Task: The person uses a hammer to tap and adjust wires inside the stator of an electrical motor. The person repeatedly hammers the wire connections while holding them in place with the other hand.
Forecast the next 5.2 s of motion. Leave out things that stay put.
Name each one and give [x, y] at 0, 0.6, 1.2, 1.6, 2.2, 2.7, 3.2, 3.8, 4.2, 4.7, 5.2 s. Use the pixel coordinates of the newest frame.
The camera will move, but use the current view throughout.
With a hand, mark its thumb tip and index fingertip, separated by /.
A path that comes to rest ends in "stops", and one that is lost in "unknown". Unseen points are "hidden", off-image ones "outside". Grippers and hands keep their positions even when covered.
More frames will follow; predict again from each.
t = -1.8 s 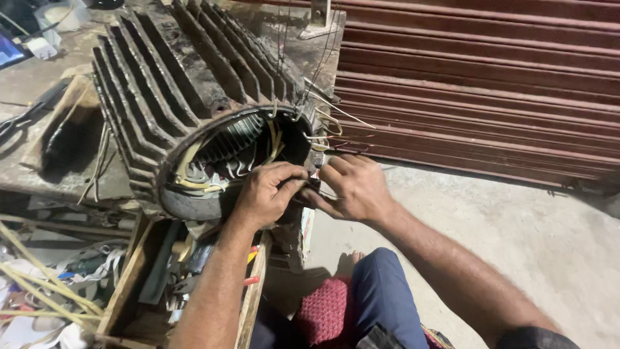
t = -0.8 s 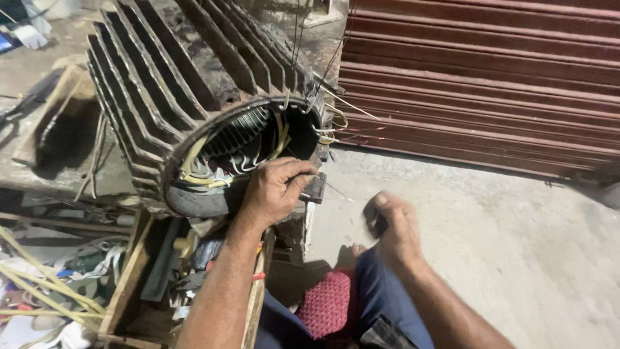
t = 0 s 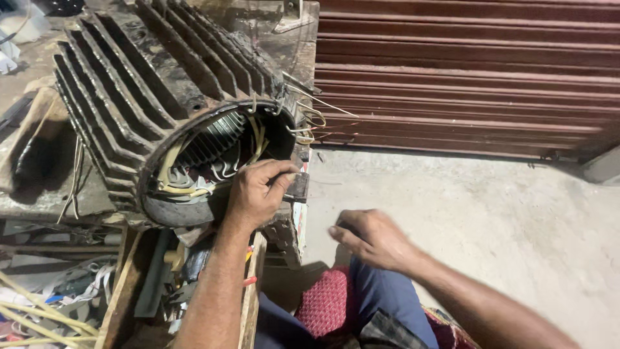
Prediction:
flat black scraping blade: [346, 229] [359, 224] [346, 213] [343, 213] [340, 212] [337, 212] [373, 195] [393, 198] [337, 188] [361, 214] [367, 241]
copper lead wire with white sleeve: [302, 174] [307, 176] [307, 176] [296, 173] [296, 170] [310, 176] [308, 177] [307, 182] [312, 185] [305, 183] [309, 177]
right hand: [328, 225]/[336, 228] [351, 200]/[348, 218] [348, 184]/[344, 204] [295, 184]/[315, 177] [313, 188]/[313, 168] [327, 199]/[329, 215] [360, 188]/[362, 199] [349, 210]/[354, 199] [340, 192]/[334, 187] [314, 190]/[311, 191] [321, 193]/[319, 173]

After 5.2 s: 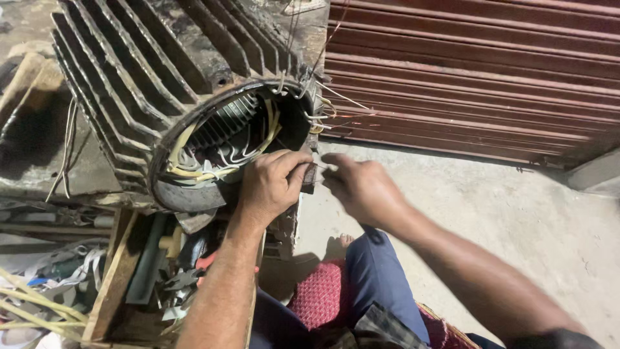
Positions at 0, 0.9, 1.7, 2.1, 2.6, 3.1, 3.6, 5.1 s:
flat black scraping blade: [371, 233] hidden hidden hidden [379, 192] [325, 166] [343, 175] [388, 248]
copper lead wire with white sleeve: [317, 165] [318, 160] [310, 160] [304, 158] [314, 165] [311, 168] [323, 171] [321, 199]
left hand: [305, 164]/[308, 157] [303, 158]/[302, 154] [310, 158]/[306, 153] [303, 155]/[303, 146] [307, 163]/[307, 157] [295, 165]/[304, 162] [298, 166]/[299, 163] [232, 196]/[241, 187]
right hand: [327, 182]/[325, 161] [336, 168]/[328, 154] [353, 162]/[354, 155] [326, 158]/[316, 145] [375, 168]/[373, 159] [308, 168]/[311, 164] [325, 185]/[338, 177] [386, 247]/[378, 240]

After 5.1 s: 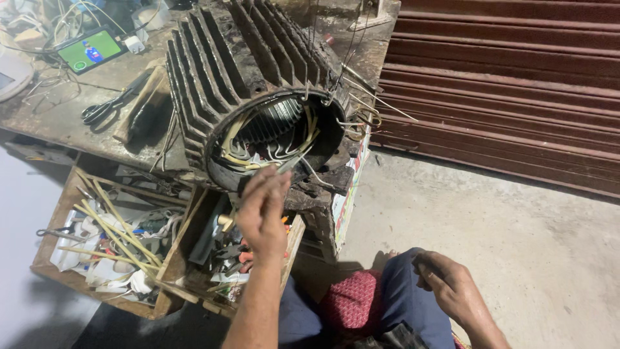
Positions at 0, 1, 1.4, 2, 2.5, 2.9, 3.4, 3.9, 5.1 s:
flat black scraping blade: [426, 269] [419, 240] [407, 195] [389, 207] [444, 222] [426, 200] [435, 213] [393, 201] [445, 197]
copper lead wire with yellow sleeve: [356, 135] [356, 135] [355, 136] [354, 135] [359, 148] [361, 150] [360, 152] [354, 144] [371, 148]
left hand: [275, 186]/[284, 180] [337, 157]/[347, 137] [341, 149]/[352, 138] [336, 141]/[347, 132] [341, 143]/[348, 135] [344, 146]/[352, 139] [343, 143]/[353, 138] [340, 147]/[348, 139] [343, 139]/[353, 134]
right hand: [423, 267]/[416, 259] [419, 237]/[408, 221] [405, 192]/[398, 173] [356, 152]/[356, 141] [398, 173]/[396, 166] [382, 162]/[373, 148] [386, 179]/[387, 184] [358, 156]/[355, 144] [429, 163]/[430, 149]

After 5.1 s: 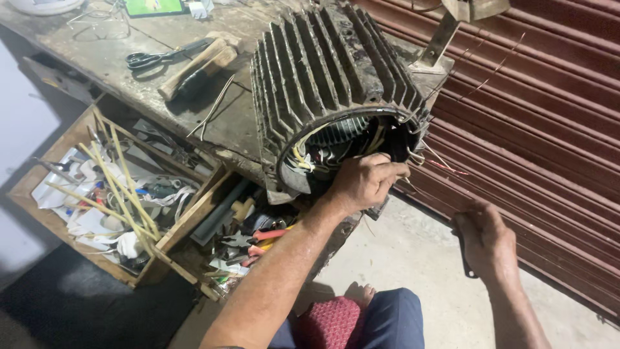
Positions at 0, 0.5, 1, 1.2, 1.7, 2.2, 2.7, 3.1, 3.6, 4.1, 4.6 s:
flat black scraping blade: [466, 254] [447, 199] hidden hidden hidden hidden hidden hidden hidden hidden hidden
copper lead wire with yellow sleeve: [415, 188] [415, 185] [416, 186] [416, 185] [412, 184] [411, 180] [416, 192] [412, 193] [419, 196] [412, 190] [416, 201]
left hand: [396, 172]/[406, 170] [394, 174]/[407, 173] [397, 173]/[408, 172] [397, 174]/[408, 172] [397, 175]/[408, 173] [395, 175]/[410, 170] [403, 177]/[409, 176] [394, 181]/[406, 176] [405, 181]/[409, 175] [396, 177]/[408, 175] [401, 184]/[406, 178]
right hand: [461, 218]/[464, 206] [438, 202]/[437, 189] [447, 201]/[444, 195] [458, 197]/[455, 191] [408, 199]/[425, 179] [406, 184]/[421, 177] [457, 215]/[455, 218] [405, 187]/[412, 202] [449, 211]/[450, 216] [415, 201]/[429, 199] [414, 234]/[397, 254]

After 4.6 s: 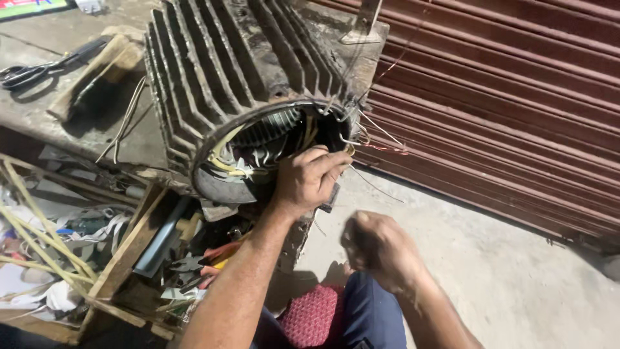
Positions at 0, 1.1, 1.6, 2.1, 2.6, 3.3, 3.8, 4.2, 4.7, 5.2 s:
flat black scraping blade: hidden hidden hidden [345, 185] hidden hidden [424, 152] [435, 159] [421, 185] [405, 213]
copper lead wire with yellow sleeve: [362, 177] [358, 161] [360, 175] [354, 166] [355, 161] [360, 165] [354, 155] [357, 163] [363, 173] [354, 163]
right hand: [367, 211]/[354, 234] [362, 172]/[374, 154] [386, 235]/[379, 249] [367, 172]/[360, 193] [361, 176]/[370, 164] [409, 181]/[435, 174] [359, 169]/[361, 147] [375, 185]/[376, 170] [419, 199]/[415, 175] [369, 174]/[360, 168]

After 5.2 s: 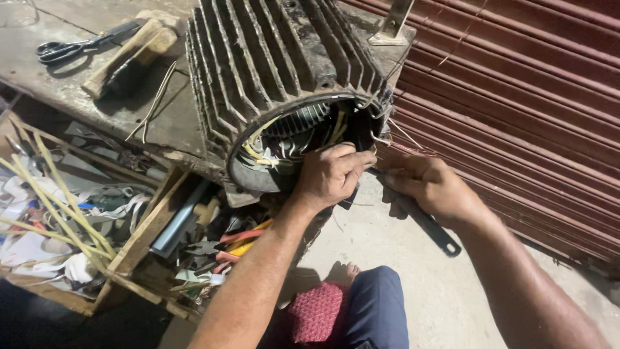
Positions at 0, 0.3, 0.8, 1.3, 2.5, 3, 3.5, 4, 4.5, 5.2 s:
flat black scraping blade: [422, 218] [425, 214] [436, 250] [399, 202] [425, 202] [439, 259] [434, 195] hidden hidden [366, 206]
copper lead wire with yellow sleeve: [375, 165] [378, 162] [383, 171] [381, 169] [381, 157] [378, 165] [377, 176] [375, 174] [373, 179] [366, 156]
right hand: [389, 177]/[380, 170] [386, 172]/[380, 180] [418, 212]/[420, 184] [397, 194]/[399, 184] [394, 165]/[381, 166] [407, 227]/[401, 229] [417, 198]/[416, 177] [377, 168]/[385, 164] [370, 180]/[385, 184] [371, 160]/[362, 176]

